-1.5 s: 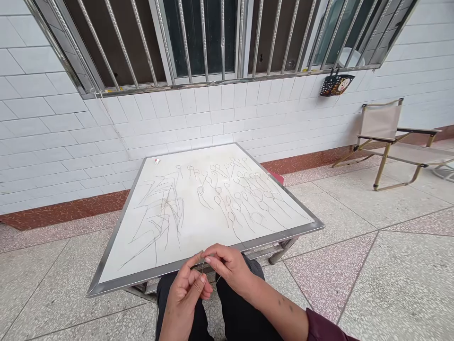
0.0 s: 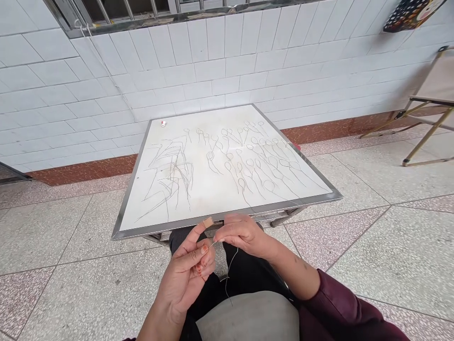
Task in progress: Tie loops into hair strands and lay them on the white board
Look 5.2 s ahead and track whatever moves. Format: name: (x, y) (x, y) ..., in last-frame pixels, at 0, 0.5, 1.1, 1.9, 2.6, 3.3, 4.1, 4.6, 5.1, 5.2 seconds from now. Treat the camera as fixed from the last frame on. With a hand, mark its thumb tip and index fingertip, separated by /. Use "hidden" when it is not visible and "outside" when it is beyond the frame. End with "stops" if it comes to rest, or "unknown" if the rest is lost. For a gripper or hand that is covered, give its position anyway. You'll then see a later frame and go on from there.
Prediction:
thin hair strand: (223, 242) (224, 243) (217, 239) (228, 242) (227, 236) (228, 236) (227, 237) (226, 229) stops
left hand: (210, 245)/(212, 222) (200, 251)/(203, 226) (209, 241)/(207, 217) (207, 243)/(208, 219) (203, 239)/(209, 208) (203, 232)/(210, 202) (206, 234)/(216, 206) (211, 229)/(214, 203) (213, 227)/(220, 203) (216, 226)/(221, 203)
right hand: (222, 240)/(213, 245) (222, 239)/(213, 245) (216, 236)/(216, 235) (222, 241)/(220, 241) (225, 224)/(220, 232) (223, 224)/(216, 225) (224, 231)/(219, 234) (229, 223)/(222, 225) stops

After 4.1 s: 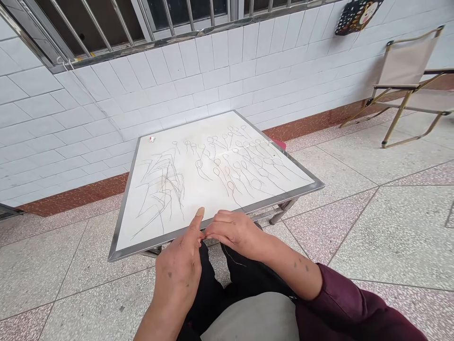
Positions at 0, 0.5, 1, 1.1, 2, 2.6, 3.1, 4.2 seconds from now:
thin hair strand: (214, 240) (211, 232) (214, 236) (213, 235) (211, 234) (208, 237) (210, 238) (202, 244)
left hand: (193, 240)/(200, 212) (196, 234)/(198, 209) (199, 232)/(204, 208) (202, 231)/(206, 208) (210, 229)/(208, 209) (208, 228)/(206, 209) (208, 224)/(207, 209) (198, 222)/(195, 210)
right hand: (210, 234)/(207, 238) (215, 226)/(209, 229) (216, 226)/(212, 232) (215, 224)/(213, 231) (214, 232)/(207, 228) (213, 238)/(204, 237) (213, 239)/(208, 238) (211, 252)/(204, 253)

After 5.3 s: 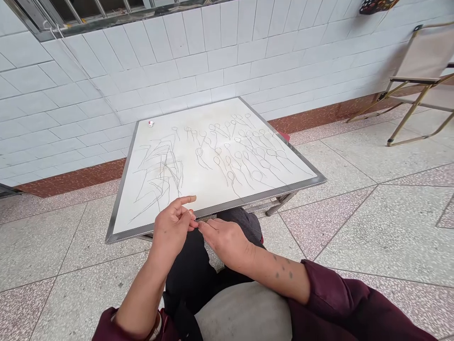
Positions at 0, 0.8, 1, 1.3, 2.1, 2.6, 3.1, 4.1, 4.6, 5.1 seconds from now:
thin hair strand: (199, 225) (203, 228) (207, 231) (201, 234) (190, 241) (189, 242) (188, 243) (189, 237) (191, 233) (192, 231)
left hand: (192, 212)/(196, 200) (172, 203)/(172, 190) (164, 214)/(164, 202) (201, 225)/(201, 217) (173, 220)/(172, 219) (168, 222)/(169, 219) (165, 220)/(166, 218) (173, 218)/(172, 215) (179, 222)/(177, 219) (184, 223)/(175, 209)
right hand: (205, 230)/(204, 237) (209, 233)/(205, 241) (210, 230)/(207, 239) (204, 239)/(207, 250) (199, 250)/(199, 260) (198, 255)/(198, 259) (198, 256)/(197, 261) (198, 240)/(196, 248) (197, 243)/(196, 244) (199, 236)/(199, 243)

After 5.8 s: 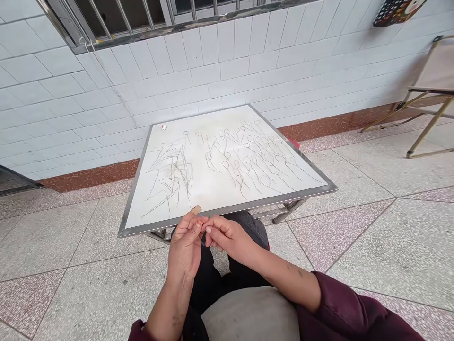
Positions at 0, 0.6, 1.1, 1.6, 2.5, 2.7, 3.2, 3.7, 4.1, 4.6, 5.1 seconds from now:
thin hair strand: (203, 228) (198, 234) (199, 233) (199, 232) (205, 249) (205, 236) (205, 229) (215, 221) (222, 219) (219, 225) (220, 230)
left hand: (202, 221)/(197, 209) (200, 222)/(194, 210) (199, 222)/(192, 209) (203, 222)/(197, 210) (199, 225)/(193, 207) (206, 226)/(203, 209) (210, 222)/(209, 212) (217, 224)/(214, 211) (185, 218)/(183, 208) (190, 227)/(179, 209) (188, 227)/(183, 213)
right hand: (205, 229)/(205, 237) (204, 231)/(204, 240) (202, 233)/(201, 240) (202, 231)/(202, 238) (206, 245)/(204, 240) (208, 228)/(201, 223) (206, 224)/(203, 225) (209, 201)/(210, 206) (214, 204)/(209, 208) (213, 211)/(204, 215) (211, 216)/(202, 220)

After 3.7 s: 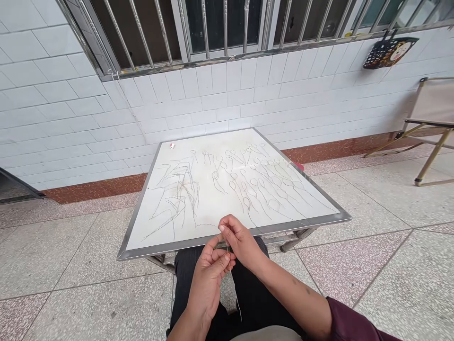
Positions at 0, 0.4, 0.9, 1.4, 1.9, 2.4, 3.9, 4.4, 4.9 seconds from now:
thin hair strand: (227, 248) (236, 247) (233, 255) (234, 262) (229, 254) (227, 254) (228, 251) (232, 248) (228, 242)
left hand: (230, 252)/(225, 237) (197, 243)/(193, 231) (202, 254)/(191, 233) (200, 255)/(195, 237) (200, 250)/(195, 232) (186, 251)/(191, 231) (188, 244)/(183, 225) (237, 266)/(230, 250) (243, 275)/(241, 271)
right hand: (221, 226)/(222, 231) (226, 228)/(220, 233) (225, 237)/(216, 241) (224, 242)/(213, 246) (222, 241)/(211, 244) (219, 244)/(208, 249) (218, 230)/(215, 232) (225, 222)/(221, 221) (220, 211)/(218, 213)

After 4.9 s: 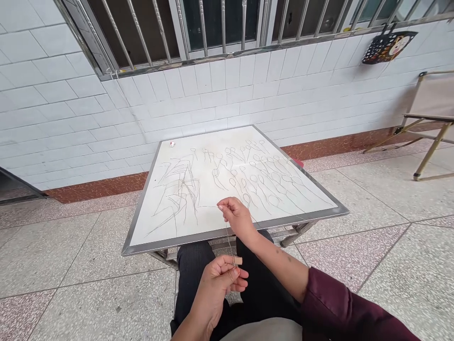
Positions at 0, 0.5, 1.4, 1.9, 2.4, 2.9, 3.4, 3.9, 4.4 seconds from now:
thin hair strand: (228, 236) (201, 191) (198, 193) (199, 198) stops
thin hair strand: hidden hidden hidden (220, 184) (215, 198) (223, 230) (233, 246) (223, 239) (219, 234)
left hand: (242, 266)/(241, 263) (221, 254)/(221, 252) (212, 244)/(214, 243) (212, 244)/(214, 243) (204, 220)/(202, 217) (211, 227)/(214, 224) (239, 252)/(243, 253) (217, 243)/(217, 236) (217, 243)/(211, 225)
right hand: (220, 206)/(218, 208) (205, 187)/(201, 190) (200, 185)/(201, 183) (221, 186)/(220, 187) (219, 198)/(220, 202) (225, 224)/(225, 230) (225, 236)/(226, 234) (225, 236)/(221, 233) (223, 235)/(219, 232)

